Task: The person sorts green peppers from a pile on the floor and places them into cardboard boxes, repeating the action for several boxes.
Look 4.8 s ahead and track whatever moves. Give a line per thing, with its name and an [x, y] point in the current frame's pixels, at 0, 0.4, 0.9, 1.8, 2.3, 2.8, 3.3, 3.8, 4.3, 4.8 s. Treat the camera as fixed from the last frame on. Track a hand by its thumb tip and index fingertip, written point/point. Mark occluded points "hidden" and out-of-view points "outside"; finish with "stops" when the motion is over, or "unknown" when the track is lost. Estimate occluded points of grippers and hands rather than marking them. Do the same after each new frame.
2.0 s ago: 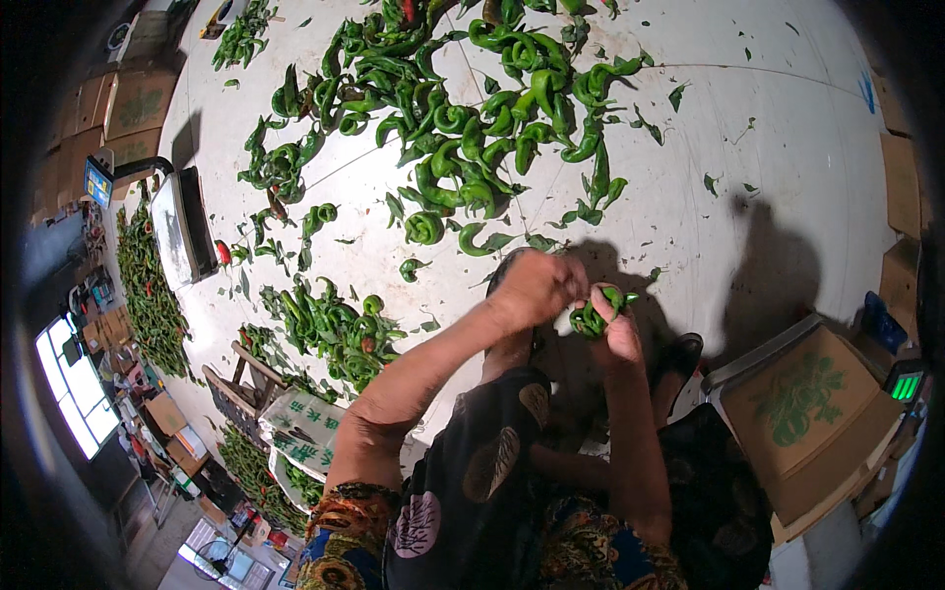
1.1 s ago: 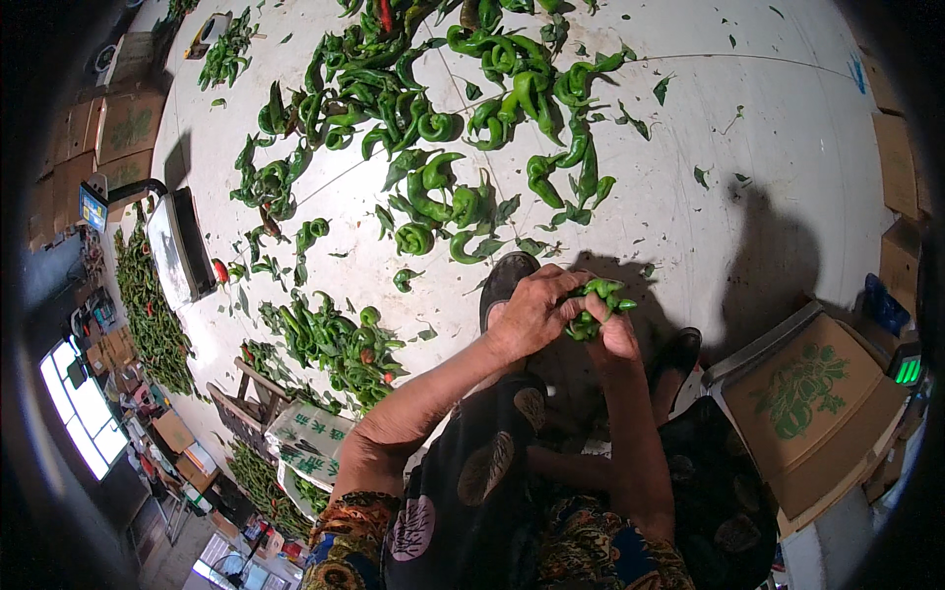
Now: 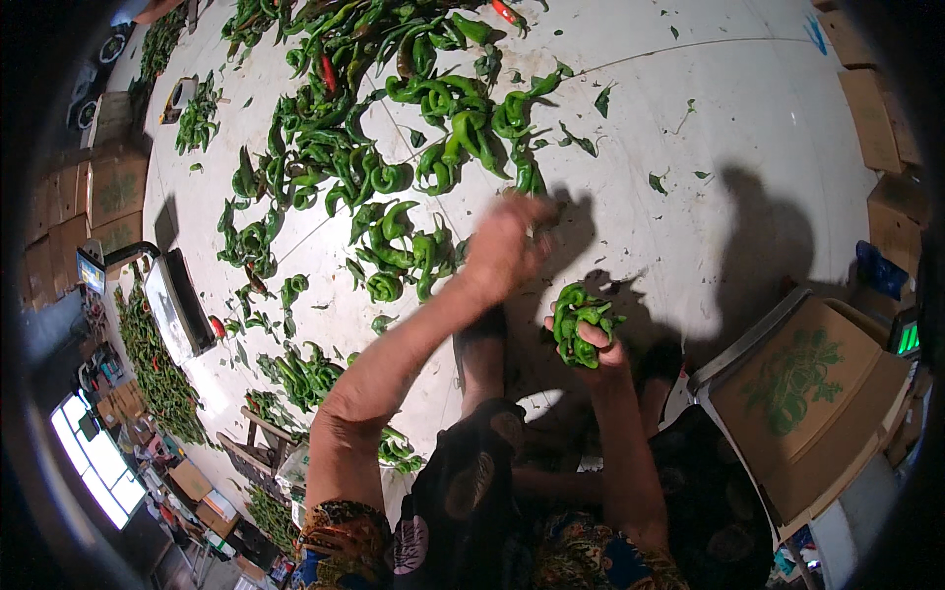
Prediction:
bunch of curly green peppers: [582, 324] [579, 325] [574, 327] [579, 323] [579, 318] [580, 316] [599, 264] [594, 274] [623, 332] [768, 541]
handful of green peppers: hidden hidden hidden hidden [510, 194] [456, 249] [550, 215] [549, 241] [540, 280] [760, 481]
left hand: [535, 234]/[539, 204] [483, 179]/[475, 149] [513, 128]/[505, 95] [501, 142]/[493, 118] [502, 204]/[506, 176] [462, 251]/[462, 222] [553, 223]/[553, 208] [566, 252]/[564, 226] [526, 290]/[545, 240] [767, 521]/[798, 413]
right hand: [583, 324]/[573, 296] [577, 328]/[564, 301] [571, 328]/[559, 309] [578, 320]/[565, 301] [578, 313]/[564, 295] [584, 311]/[572, 284] [595, 256]/[580, 239] [598, 265]/[576, 255] [625, 337]/[612, 293] [770, 555]/[783, 507]

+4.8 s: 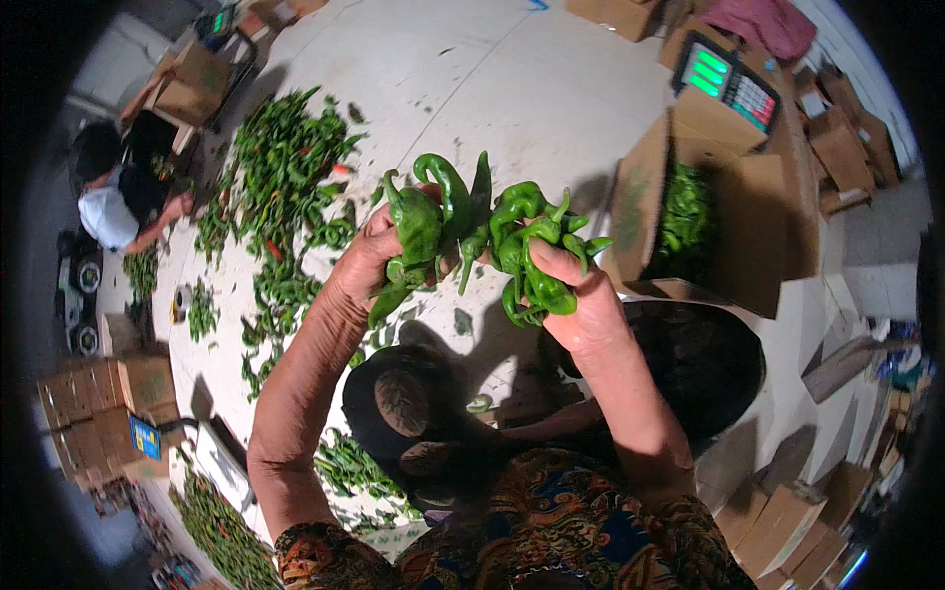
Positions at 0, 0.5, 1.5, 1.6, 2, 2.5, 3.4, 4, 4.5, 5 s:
open cardboard box with green print: [697, 214] [697, 214] [655, 227] [656, 229] [678, 211] [692, 219] [623, 213] stops
bunch of curly green peppers: [537, 251] [722, 233] hidden hidden hidden hidden hidden hidden hidden hidden
handful of green peppers: [433, 224] [706, 213] hidden hidden hidden hidden hidden hidden hidden hidden
left hand: [420, 223]/[441, 193] [724, 200]/[691, 164] [569, 238]/[566, 224] [567, 245]/[564, 228] [631, 228]/[624, 223] [509, 248]/[506, 237] [388, 354]/[383, 355] [382, 330]/[371, 330] [367, 305]/[360, 309] [385, 288]/[373, 277]
right hand: [532, 249]/[506, 226] [722, 232]/[732, 199] [743, 297]/[741, 288] [741, 305]/[740, 297] [753, 248]/[754, 247] [782, 236]/[784, 224] [471, 305]/[456, 298] [422, 327]/[424, 324] [413, 318]/[417, 319] [433, 293]/[435, 288]

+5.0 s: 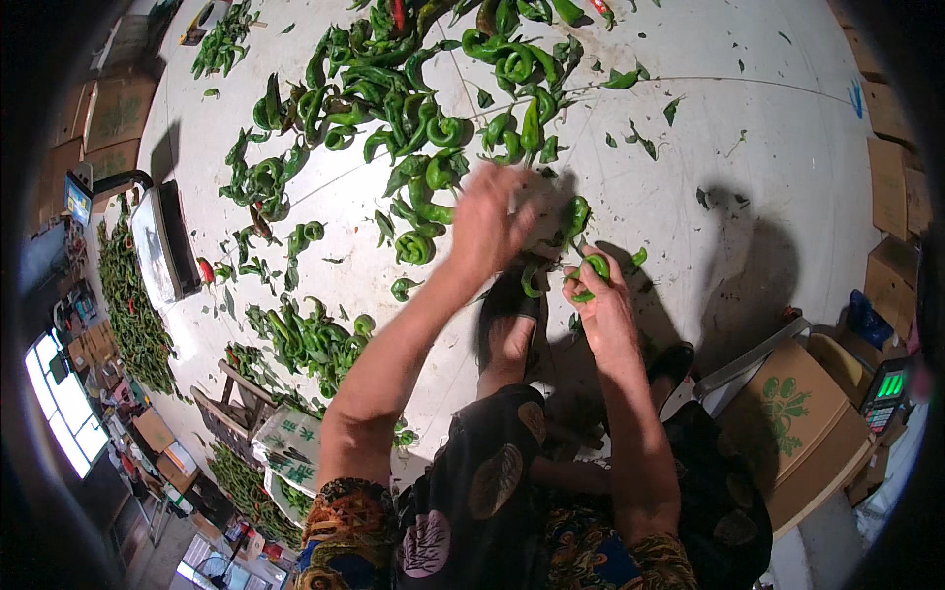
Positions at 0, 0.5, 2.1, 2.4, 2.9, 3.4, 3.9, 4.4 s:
bunch of curly green peppers: [592, 274] [567, 272] [583, 303] [572, 306] [584, 311] [589, 310] [581, 310] [578, 310]
left hand: [537, 214]/[533, 186] [555, 256]/[542, 207] [559, 295]/[573, 264] [403, 119]/[392, 111] [398, 117]/[377, 108] [404, 107]/[388, 89] [379, 174]/[367, 166] [435, 166]/[421, 145]
right hand: [582, 267]/[582, 253] [588, 264]/[572, 246] [598, 274]/[568, 265] [579, 295]/[557, 277] [591, 298]/[573, 280] [593, 299]/[575, 279] [592, 298]/[572, 281] [588, 298]/[568, 277]

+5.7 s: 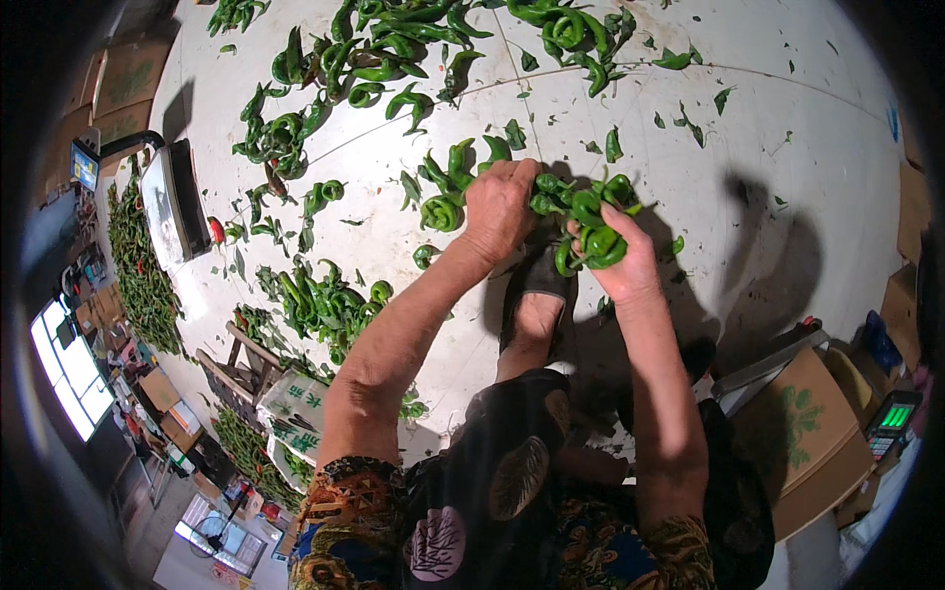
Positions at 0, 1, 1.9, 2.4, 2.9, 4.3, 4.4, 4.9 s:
bunch of curly green peppers: [596, 229] [575, 233] [550, 215] [536, 216] [559, 270] [615, 292] [611, 288] [635, 272]
handful of green peppers: [543, 192] [448, 180] [480, 178] [481, 191] [502, 245] [536, 234] [547, 239] [555, 250]
left hand: [534, 205]/[533, 179] [460, 186]/[454, 163] [494, 194]/[495, 170] [492, 204]/[492, 177] [519, 259]/[521, 213] [521, 242]/[522, 225] [526, 246]/[529, 220] [532, 260]/[536, 229]
right hand: [610, 209]/[584, 200] [568, 219]/[564, 208] [542, 191]/[538, 188] [529, 192]/[529, 190] [546, 256]/[531, 227] [635, 283]/[600, 255] [630, 277]/[594, 253] [649, 262]/[615, 239]

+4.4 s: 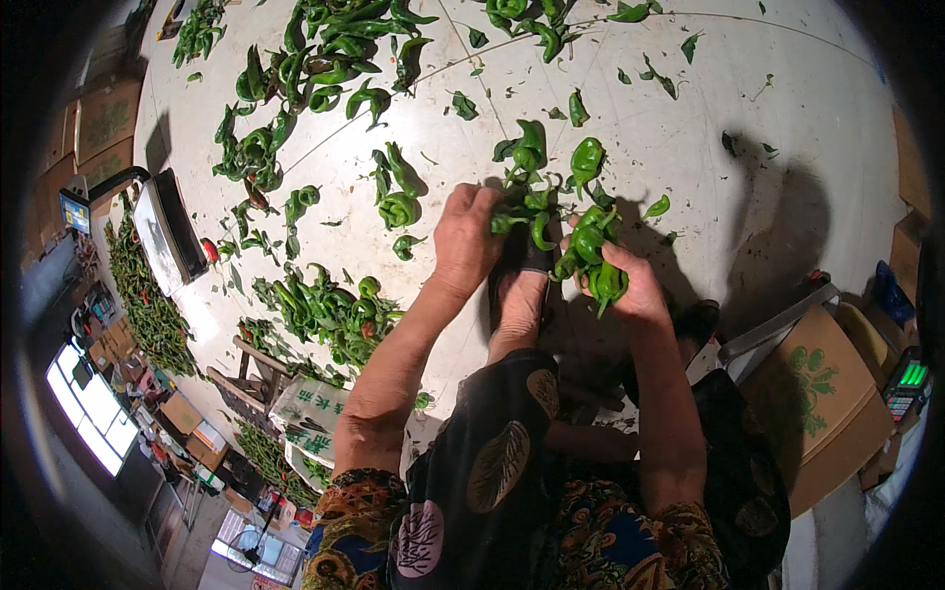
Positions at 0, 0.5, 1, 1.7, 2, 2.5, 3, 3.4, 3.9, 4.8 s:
bunch of curly green peppers: [594, 257] [616, 237] [624, 222] [584, 164] [648, 158] hidden [811, 502] hidden hidden hidden
handful of green peppers: [523, 214] [531, 224] [493, 219] [492, 165] [514, 157] hidden [848, 508] hidden hidden hidden
left hand: [502, 224]/[500, 197] [510, 237]/[509, 205] [495, 229]/[497, 195] [504, 175]/[500, 150] [530, 176]/[532, 141] unknown
right hand: [610, 243]/[573, 222] [629, 224]/[593, 205] [635, 204]/[603, 181] [599, 135]/[568, 131] [676, 134]/[622, 112] unknown

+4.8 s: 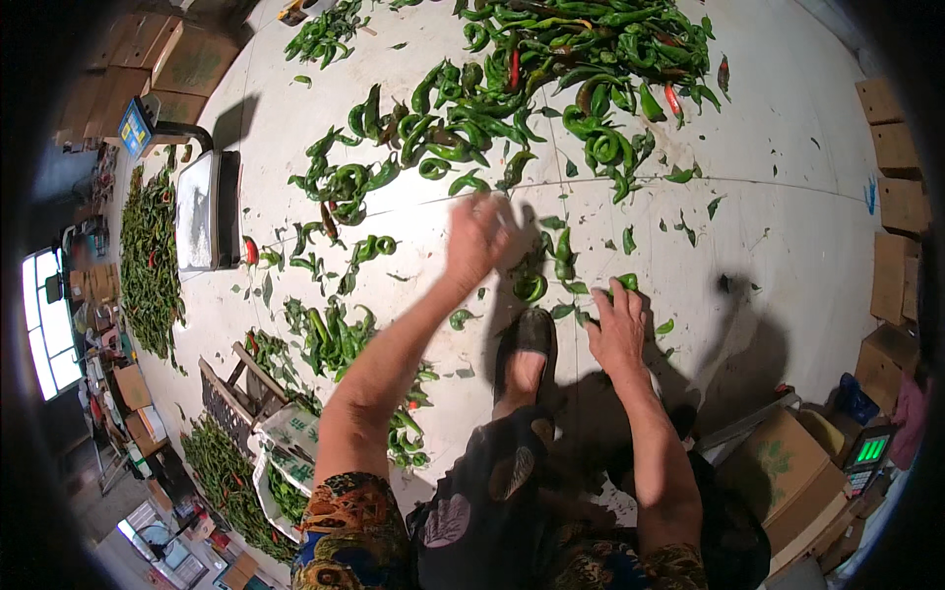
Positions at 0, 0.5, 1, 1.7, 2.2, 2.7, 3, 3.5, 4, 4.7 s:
dark red-brown pepper: hidden [409, 133] [409, 133] [409, 133] [458, 164] [511, 214] stops
hooked green pepper: hidden hidden hidden [329, 177] [329, 177] [328, 184] [477, 252] [566, 341] [570, 335] [579, 304]
cluster of long green peppers: [366, 118] [366, 118] [366, 118] [366, 118] [447, 140] hidden hidden hidden hidden hidden
left hand: [503, 231]/[496, 196] [516, 206]/[514, 184] [512, 169]/[512, 137] [409, 176]/[394, 157] [448, 162]/[437, 133] [333, 193]/[325, 174] [465, 275]/[463, 253] [390, 256]/[387, 241] [482, 193]/[469, 174] [465, 234]/[442, 217]
right hand: [594, 325]/[598, 295] [598, 383]/[605, 370] [584, 354]/[585, 340] [567, 376]/[570, 363] [556, 377]/[559, 361] [550, 374]/[552, 363] [550, 320]/[541, 308] [561, 339]/[560, 324] [562, 335]/[561, 314] [575, 296]/[573, 285]

